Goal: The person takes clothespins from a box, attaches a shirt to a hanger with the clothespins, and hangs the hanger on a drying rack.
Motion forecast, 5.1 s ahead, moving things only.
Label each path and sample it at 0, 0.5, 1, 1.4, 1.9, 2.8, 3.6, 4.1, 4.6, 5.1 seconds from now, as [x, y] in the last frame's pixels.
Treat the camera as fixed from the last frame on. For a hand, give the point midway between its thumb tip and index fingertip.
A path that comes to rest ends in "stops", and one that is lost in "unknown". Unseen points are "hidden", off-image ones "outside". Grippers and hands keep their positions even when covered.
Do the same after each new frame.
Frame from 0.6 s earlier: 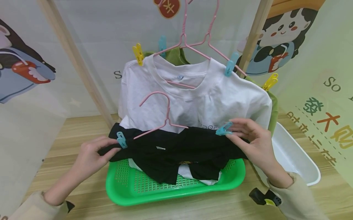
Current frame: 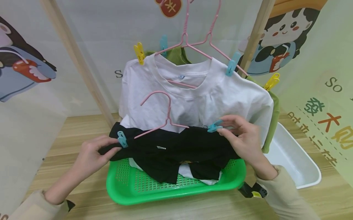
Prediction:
black printed T-shirt: [181, 152] [181, 151] [181, 152] [181, 152] [181, 152] [180, 153] [178, 150] [176, 144] [173, 128] [171, 116]
pink wire hanger: [168, 119] [168, 120] [168, 121] [168, 121] [168, 123] [168, 128] [164, 111] [163, 95] [167, 57] [168, 25]
light blue clothespin: [215, 126] [208, 126] [204, 126] [203, 127] [202, 129] [206, 133] [208, 122] [211, 110] [219, 81] [217, 54]
light blue clothespin: [122, 139] [122, 139] [122, 139] [122, 139] [122, 139] [122, 139] [114, 131] [112, 118] [110, 87] [110, 57]
left hand: [120, 144] [120, 145] [120, 145] [119, 145] [119, 146] [118, 146] [113, 136] [111, 125] [110, 97] [109, 70]
right hand: [211, 124] [205, 123] [201, 123] [199, 124] [197, 126] [205, 138] [209, 127] [212, 117] [220, 93] [219, 69]

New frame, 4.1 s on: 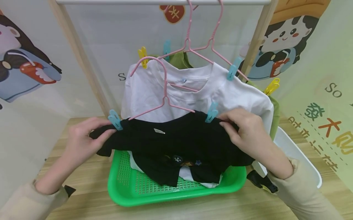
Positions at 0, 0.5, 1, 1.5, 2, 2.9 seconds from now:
black printed T-shirt: [178, 145] [175, 130] [173, 118] [173, 113] [171, 115] [174, 121]
pink wire hanger: [165, 98] [170, 61] [171, 31] [171, 25] [167, 27] [167, 39]
light blue clothespin: [212, 112] [221, 85] [219, 59] [215, 50] [210, 53] [207, 63]
light blue clothespin: [115, 120] [115, 89] [115, 61] [118, 54] [119, 56] [126, 65]
left hand: [114, 126] [114, 99] [114, 73] [117, 67] [119, 69] [126, 77]
right hand: [213, 120] [222, 97] [221, 73] [219, 67] [214, 69] [209, 76]

